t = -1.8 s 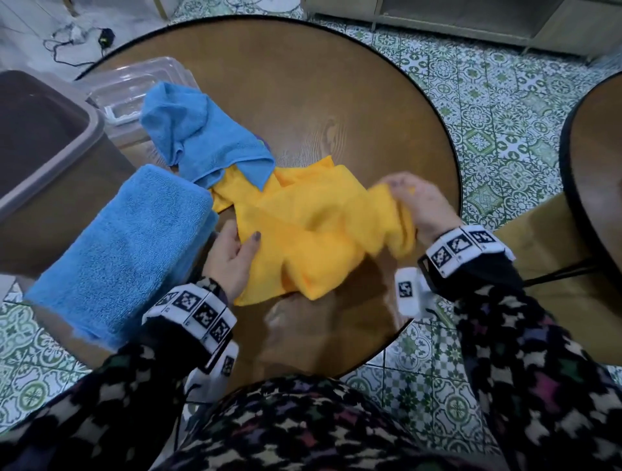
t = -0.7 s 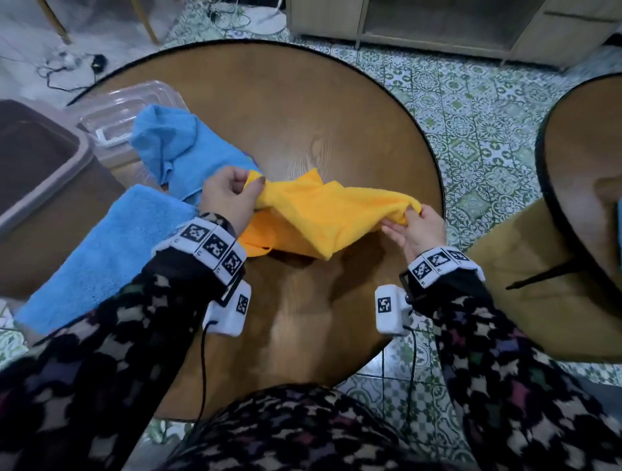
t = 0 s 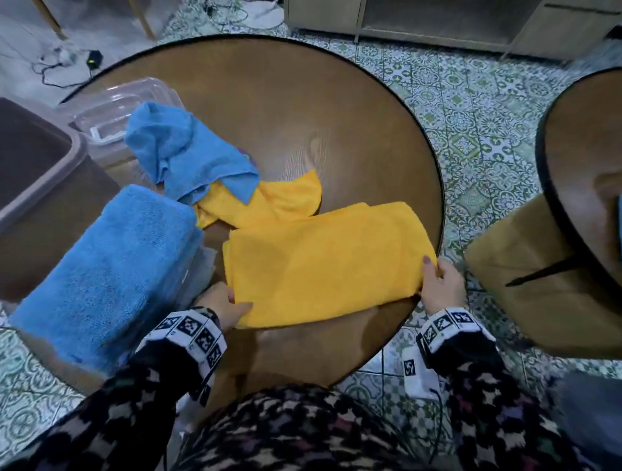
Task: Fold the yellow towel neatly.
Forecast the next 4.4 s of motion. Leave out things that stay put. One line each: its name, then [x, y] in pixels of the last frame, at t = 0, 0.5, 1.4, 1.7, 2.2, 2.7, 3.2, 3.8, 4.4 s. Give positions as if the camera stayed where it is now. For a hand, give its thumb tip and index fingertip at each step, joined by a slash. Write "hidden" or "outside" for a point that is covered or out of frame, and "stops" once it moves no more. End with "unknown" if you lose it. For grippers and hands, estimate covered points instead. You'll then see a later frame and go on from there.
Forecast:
yellow towel: [328, 264] [318, 268] [310, 269] [311, 277] [306, 273] [340, 177] [324, 264] [325, 266] [325, 275]
left hand: [249, 301]/[230, 304] [231, 300]/[223, 298] [235, 285]/[231, 294] [240, 315]/[222, 317] [251, 317]/[239, 307] [254, 171]/[250, 165] [235, 300]/[234, 289] [229, 300]/[226, 295] [262, 283]/[243, 247]
right hand: [428, 255]/[426, 277] [411, 241]/[416, 268] [386, 222]/[376, 221] [378, 280]/[401, 265] [384, 262]/[391, 263] [467, 138]/[450, 185] [422, 291]/[425, 290] [435, 287]/[430, 285] [427, 290]/[422, 269]

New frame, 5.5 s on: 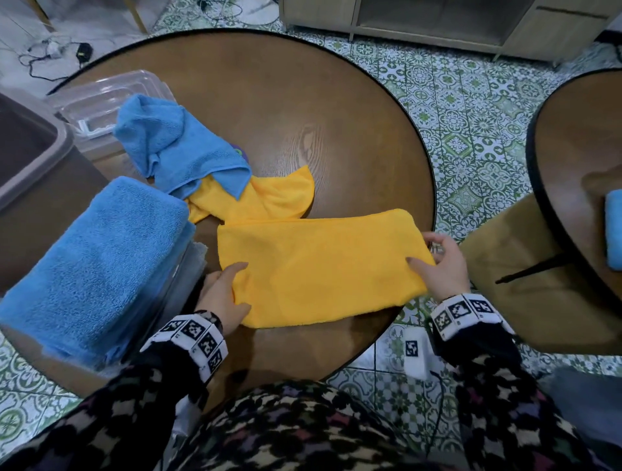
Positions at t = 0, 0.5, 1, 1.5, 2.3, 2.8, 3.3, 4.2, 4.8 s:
yellow towel: [321, 269] [271, 265] [268, 273] [307, 267] [290, 272] [298, 285] [207, 237] outside [82, 229]
stack of folded blue towels: [100, 267] [100, 267] [100, 267] [100, 267] [100, 267] [100, 267] [100, 267] [66, 269] [74, 261]
left hand: [246, 304]/[244, 261] [230, 270]/[227, 269] [231, 286]/[216, 262] [282, 290]/[283, 266] [274, 283]/[263, 273] [297, 296]/[281, 292] [189, 201]/[218, 201] outside [98, 273]/[102, 234]
right hand: [409, 258]/[419, 236] [254, 314]/[241, 268] [302, 279]/[301, 274] [327, 261]/[332, 259] [290, 284]/[297, 283] [298, 287]/[313, 272] [246, 208]/[236, 207] [82, 272]/[91, 245] [83, 266]/[94, 243]

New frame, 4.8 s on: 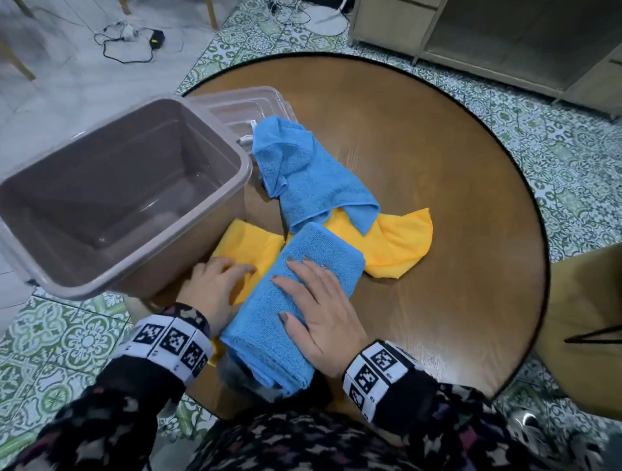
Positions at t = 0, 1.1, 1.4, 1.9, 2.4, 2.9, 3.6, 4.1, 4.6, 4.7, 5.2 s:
yellow towel: [245, 254] [243, 276] [243, 276] [243, 276] [243, 276] [243, 276] [243, 276] [243, 276] [243, 276] [243, 276] hidden
yellow towel: [387, 242] [387, 242] [387, 242] [387, 242] [387, 242] [387, 242] [387, 242] [419, 268] [550, 323] [534, 347] [491, 354]
stack of folded blue towels: [292, 306] [315, 303] [293, 299] [271, 293] [280, 286] [280, 292] stops
left hand: [252, 298]/[253, 258] [317, 327]/[330, 280] [299, 305]/[292, 251] [288, 342]/[275, 250] [317, 333]/[302, 257] [363, 344]/[351, 269] [349, 340]/[329, 274] [391, 339]/[365, 293] [407, 330]/[399, 265] [414, 320]/[394, 248] [413, 303]/[414, 299]
right hand: [284, 307]/[276, 277] [354, 273]/[347, 271] [307, 287]/[332, 260] [295, 287]/[311, 259] [314, 297]/[322, 275] [386, 291]/[381, 256] [386, 300]/[388, 265] [405, 299]/[404, 286] [501, 264]/[518, 267] [502, 285]/[522, 287] [457, 351]/[456, 341]

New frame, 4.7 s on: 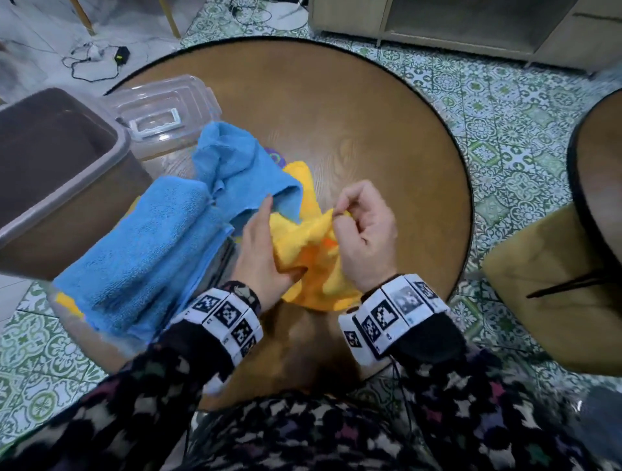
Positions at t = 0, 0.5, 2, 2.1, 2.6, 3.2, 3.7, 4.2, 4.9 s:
yellow towel: [311, 253] [322, 285] [343, 284] [345, 287] [360, 198] [344, 283] [353, 278] [338, 298] [340, 299]
left hand: [300, 271]/[271, 202] [309, 258]/[314, 255] [292, 298]/[259, 264] [291, 302]/[261, 283] [289, 159]/[272, 114] [272, 280]/[248, 268] [291, 273]/[257, 216] [282, 319]/[265, 270] [263, 296]/[280, 273]
right hand: [341, 215]/[341, 209] [361, 301]/[362, 292] [418, 287]/[425, 279] [412, 280]/[415, 286] [463, 187]/[491, 152] [419, 286]/[433, 282] [449, 266]/[448, 259] [412, 289]/[432, 279] [417, 285]/[434, 256]

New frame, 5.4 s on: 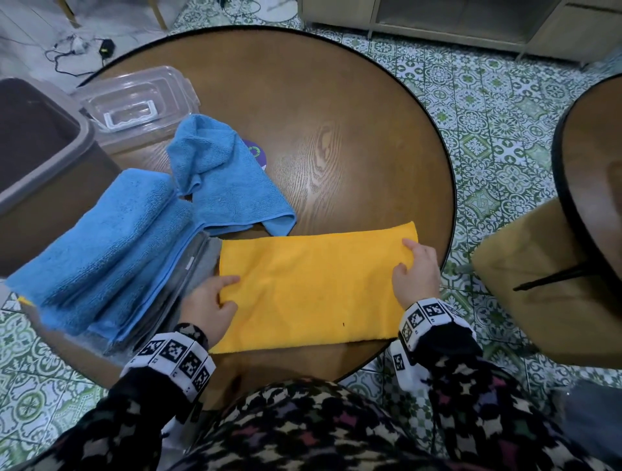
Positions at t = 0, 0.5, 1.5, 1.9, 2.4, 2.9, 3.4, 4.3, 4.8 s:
yellow towel: [314, 289] [313, 289] [329, 283] [333, 285] [332, 286] [363, 275] [350, 278] [333, 291] [331, 290]
left hand: [230, 299]/[236, 273] [240, 305]/[232, 264] [239, 300]/[239, 257] [244, 317]/[231, 273] [245, 313]/[232, 300] [343, 314]/[350, 289] [279, 304]/[277, 292] [294, 316]/[280, 295] [281, 316]/[280, 305]
right hand: [405, 262]/[407, 238] [396, 263]/[408, 232] [432, 263]/[426, 239] [387, 276]/[386, 250] [373, 299]/[364, 297] [348, 244]/[328, 268] [295, 286]/[307, 303] [360, 262]/[360, 274] [355, 279]/[348, 271]

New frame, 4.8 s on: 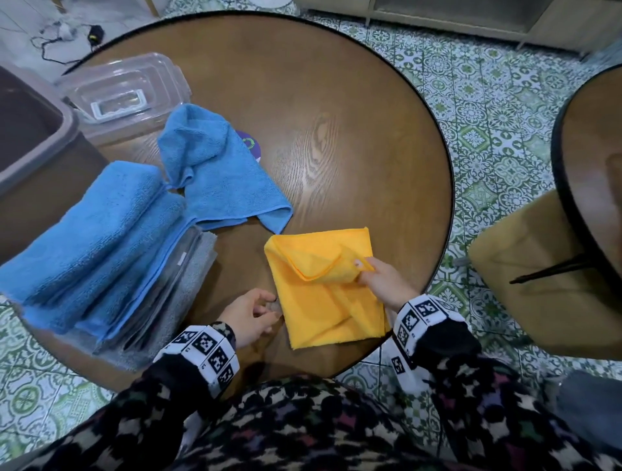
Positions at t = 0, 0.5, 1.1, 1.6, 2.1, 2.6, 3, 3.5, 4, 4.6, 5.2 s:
yellow towel: [327, 286] [329, 285] [328, 280] [317, 284] [317, 292] [312, 289] [323, 288] [336, 297] [317, 313] [247, 268] outside
left hand: [277, 312]/[276, 300] [288, 315]/[278, 300] [293, 328]/[285, 323] [265, 330]/[262, 325] [260, 309]/[259, 302] [273, 299]/[255, 247] [308, 304]/[298, 248] [287, 317]/[295, 301] [313, 325]/[299, 309] [240, 273]/[237, 234] outside
right hand: [351, 274]/[344, 266] [361, 262]/[370, 262] [364, 271]/[367, 256] [356, 254]/[357, 222] [358, 285]/[376, 246] [315, 256]/[317, 258] [313, 266]/[312, 260] [348, 279]/[362, 271] [323, 295]/[343, 282] [255, 258]/[279, 230] [59, 225]/[50, 219]

